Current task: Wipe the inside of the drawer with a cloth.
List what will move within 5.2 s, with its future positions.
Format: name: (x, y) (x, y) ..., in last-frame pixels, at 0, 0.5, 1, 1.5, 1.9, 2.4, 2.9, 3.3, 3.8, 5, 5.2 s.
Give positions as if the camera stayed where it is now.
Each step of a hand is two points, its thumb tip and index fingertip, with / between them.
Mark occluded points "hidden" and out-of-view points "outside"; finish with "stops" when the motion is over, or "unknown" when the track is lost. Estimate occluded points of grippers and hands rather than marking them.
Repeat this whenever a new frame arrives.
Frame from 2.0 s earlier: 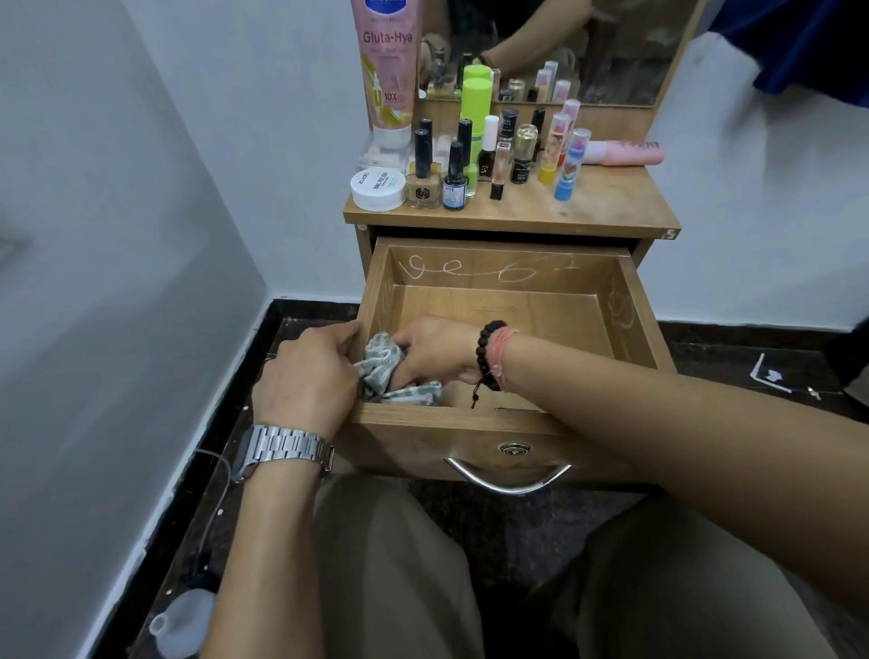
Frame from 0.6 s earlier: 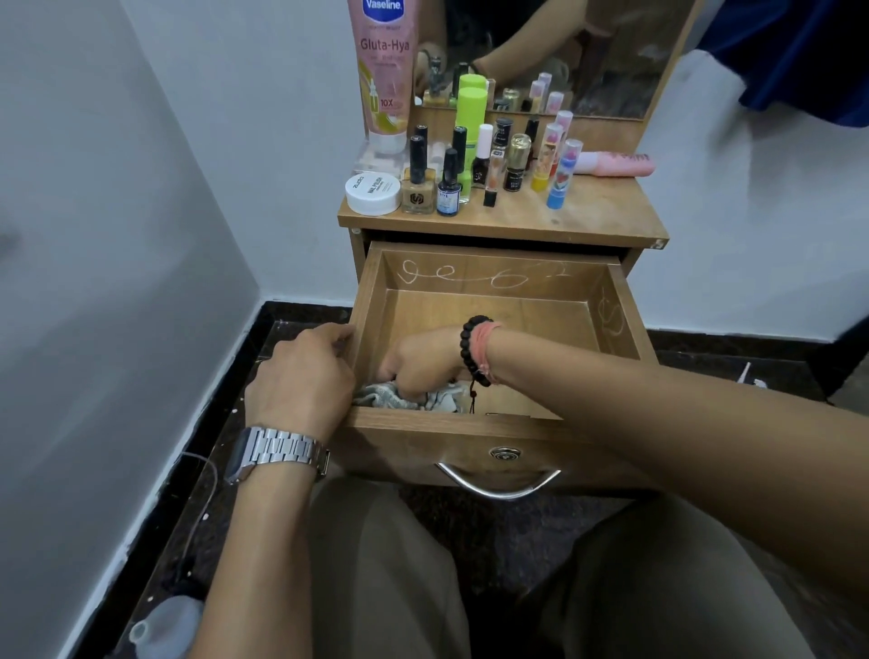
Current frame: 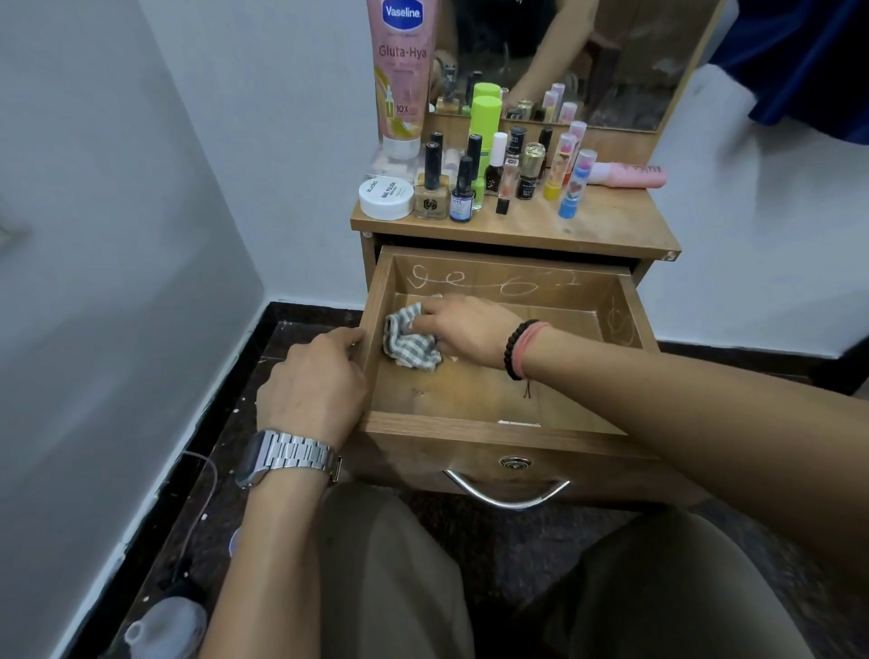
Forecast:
green and white checked cloth: (409, 338) (456, 313) (425, 283) (450, 283) (558, 289) (576, 323) (601, 371) (618, 413) (529, 332) (411, 310) (408, 335)
right hand: (440, 332)/(411, 323) (483, 304)/(473, 289) (451, 298)/(445, 292) (483, 307)/(449, 288) (566, 322)/(548, 310) (568, 314)/(584, 309) (594, 367)/(611, 353) (612, 428)/(642, 414) (530, 329)/(527, 327) (410, 318)/(411, 303) (413, 341)/(417, 349)

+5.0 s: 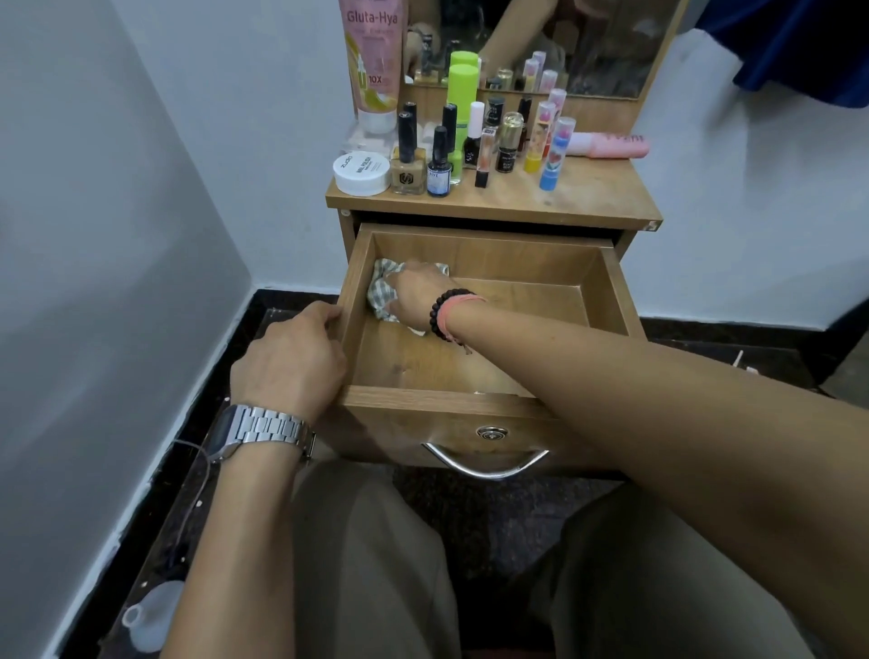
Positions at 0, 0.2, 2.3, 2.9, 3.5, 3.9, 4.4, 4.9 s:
green and white checked cloth: (392, 289) (389, 314) (408, 386) (527, 326) (545, 313) (520, 301) (388, 297) (399, 349)
right hand: (391, 297)/(393, 282) (395, 321)/(399, 328) (501, 396)/(508, 405) (542, 342)/(525, 326) (549, 329)/(546, 311) (521, 312)/(522, 299) (403, 301)/(399, 290) (391, 334)/(388, 352)

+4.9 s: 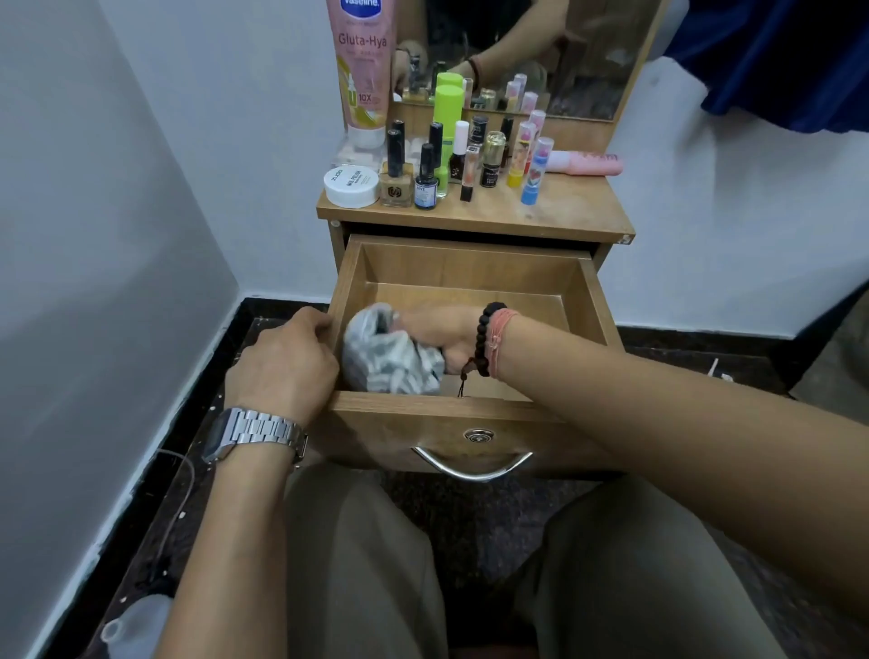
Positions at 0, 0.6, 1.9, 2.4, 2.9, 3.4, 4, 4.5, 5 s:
green and white checked cloth: (387, 355) (345, 338) (349, 314) (355, 298) (392, 317) (370, 360) (454, 305) (528, 383) (385, 322)
left hand: (313, 338)/(328, 307) (318, 334)/(331, 308) (324, 324)/(330, 308) (311, 335)/(329, 303) stops
right hand: (379, 339)/(376, 357) (329, 293)/(323, 336) (293, 249)/(336, 287) (314, 227)/(337, 255) (402, 304)/(393, 306) (370, 359)/(364, 337) (472, 285)/(466, 291) (545, 377)/(538, 380) (401, 300)/(389, 301)

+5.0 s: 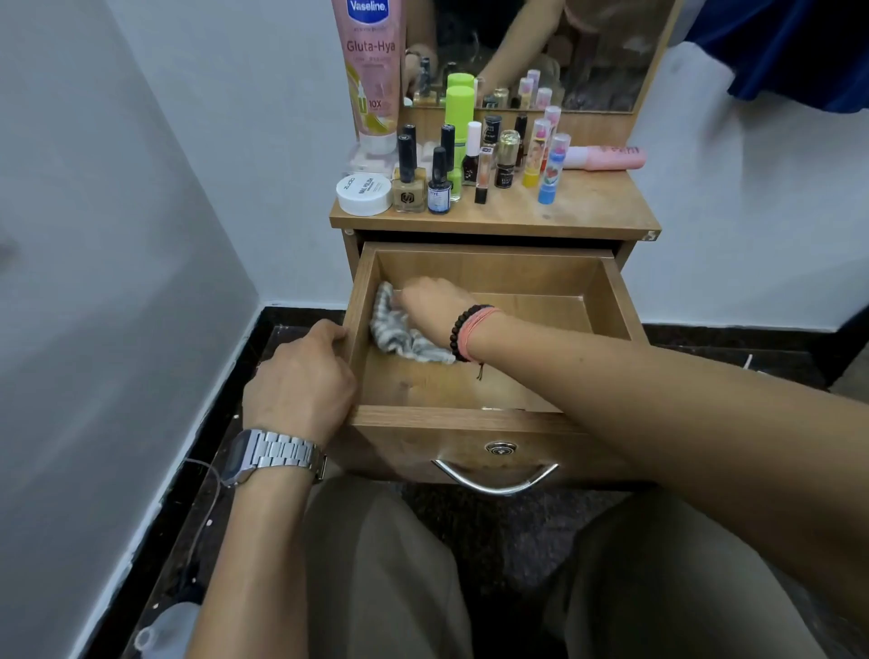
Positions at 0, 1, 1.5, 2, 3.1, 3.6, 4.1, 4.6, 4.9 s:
green and white checked cloth: (401, 330) (484, 358) (439, 308) (389, 252) (593, 386) (594, 358) (596, 354) (434, 320) (397, 354)
right hand: (416, 308)/(404, 308) (481, 347)/(489, 335) unknown

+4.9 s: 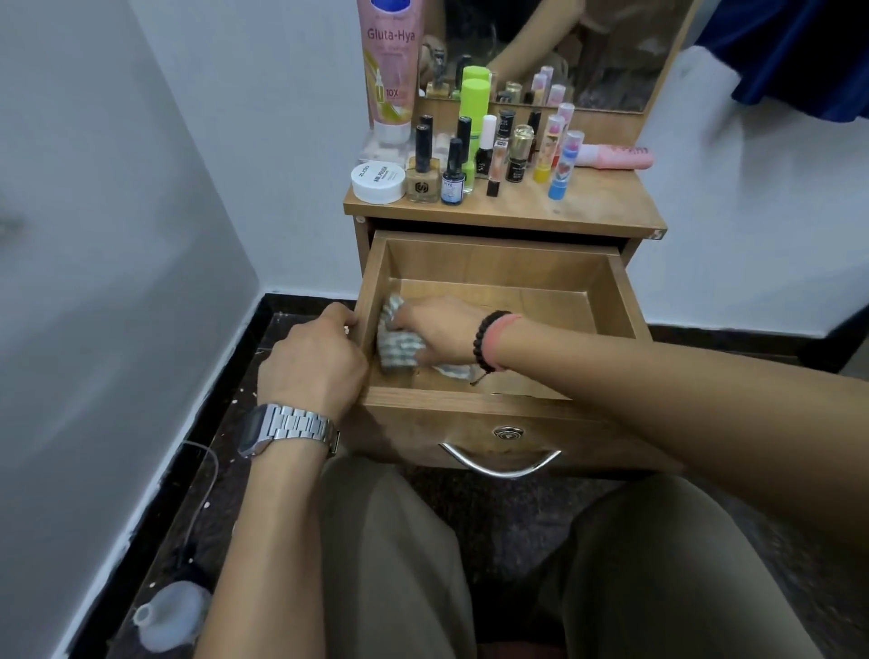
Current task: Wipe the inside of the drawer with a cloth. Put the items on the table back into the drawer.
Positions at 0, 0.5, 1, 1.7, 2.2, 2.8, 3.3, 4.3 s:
green and white checked cloth: (406, 341) (579, 350) (667, 364) (669, 287) (752, 294) (665, 203) (650, 191) (632, 190)
pink Vaseline lotion tube: (391, 53) (391, 53) (391, 53) (391, 53) (391, 53) (391, 53) (391, 53) (396, 35)
left hand: (341, 330)/(353, 306) (395, 318)/(414, 282) (651, 390)/(633, 356) (659, 284)/(655, 251) (770, 347)/(781, 254) (664, 224)/(690, 197) (648, 215)/(657, 193) outside
right hand: (410, 350)/(403, 336) (588, 342)/(563, 334) (705, 293)/(619, 313) (713, 311)/(679, 293) (762, 289)/(742, 258) (823, 262)/(776, 252) (802, 249)/(752, 241) (663, 306)/(660, 251)

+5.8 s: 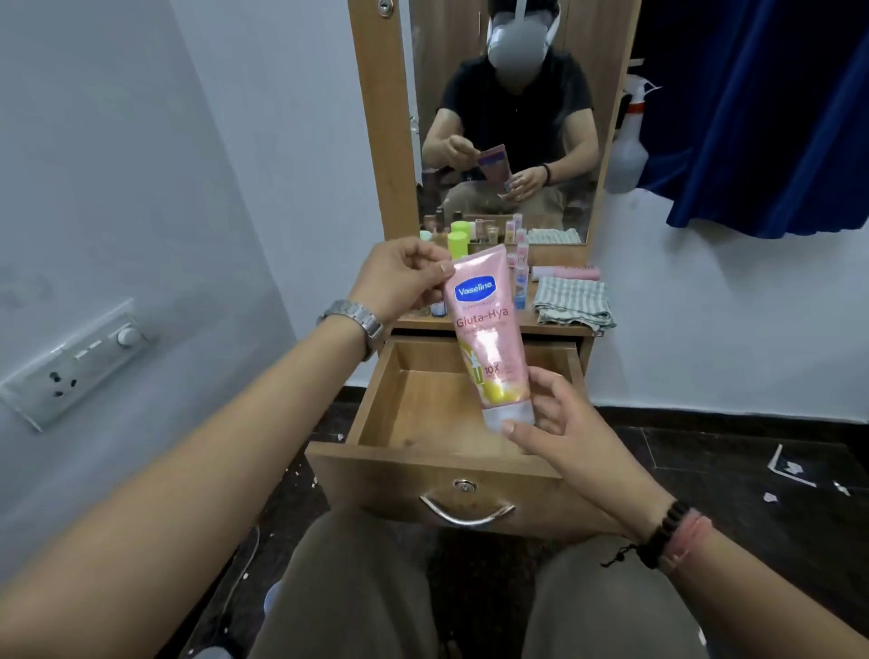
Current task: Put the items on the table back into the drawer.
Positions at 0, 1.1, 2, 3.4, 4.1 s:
pink Vaseline lotion tube: (489, 336) (407, 385) (403, 404) stops
small clear plastic box: (398, 279) (398, 279) (398, 279) (386, 277) (316, 260)
left hand: (452, 265)/(448, 266) (414, 419)/(409, 411) (386, 301)/(389, 305) (373, 276)/(365, 281) (288, 263)/(294, 264)
right hand: (498, 426)/(513, 368) (401, 445)/(393, 405) (491, 434)/(485, 394) (480, 441)/(480, 404) (492, 426)/(495, 383)

